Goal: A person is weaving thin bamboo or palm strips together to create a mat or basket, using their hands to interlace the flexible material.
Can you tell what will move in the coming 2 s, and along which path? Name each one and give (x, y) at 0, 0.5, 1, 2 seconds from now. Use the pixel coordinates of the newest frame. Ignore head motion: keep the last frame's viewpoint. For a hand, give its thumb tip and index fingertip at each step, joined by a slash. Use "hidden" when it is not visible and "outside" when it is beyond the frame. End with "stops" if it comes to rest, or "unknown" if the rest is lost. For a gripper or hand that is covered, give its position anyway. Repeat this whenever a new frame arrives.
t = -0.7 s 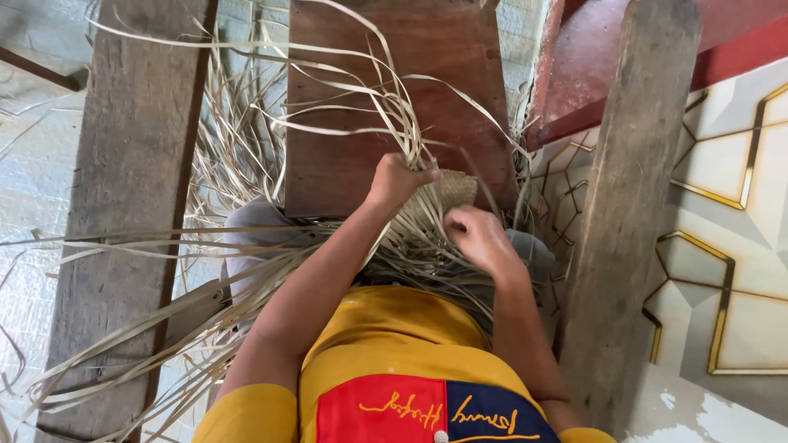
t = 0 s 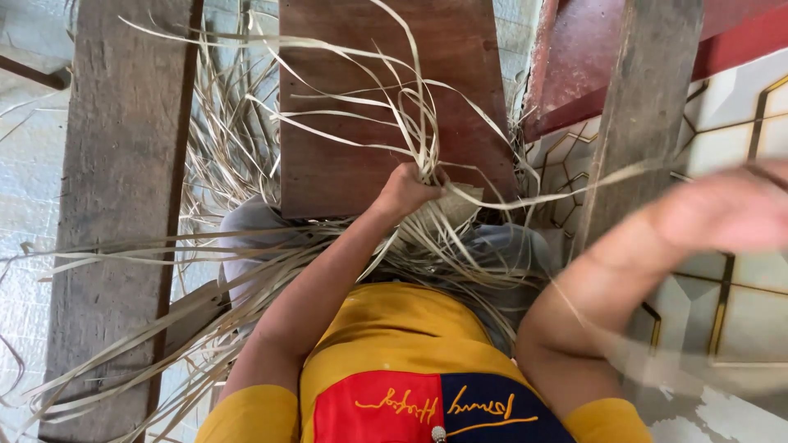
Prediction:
left hand: (444, 192)/(441, 194) (431, 156)/(434, 171) (414, 82)/(407, 79) (424, 167)/(421, 165)
right hand: outside/(771, 195) (495, 169)/(487, 162) (459, 175)/(456, 184) (472, 182)/(478, 175)

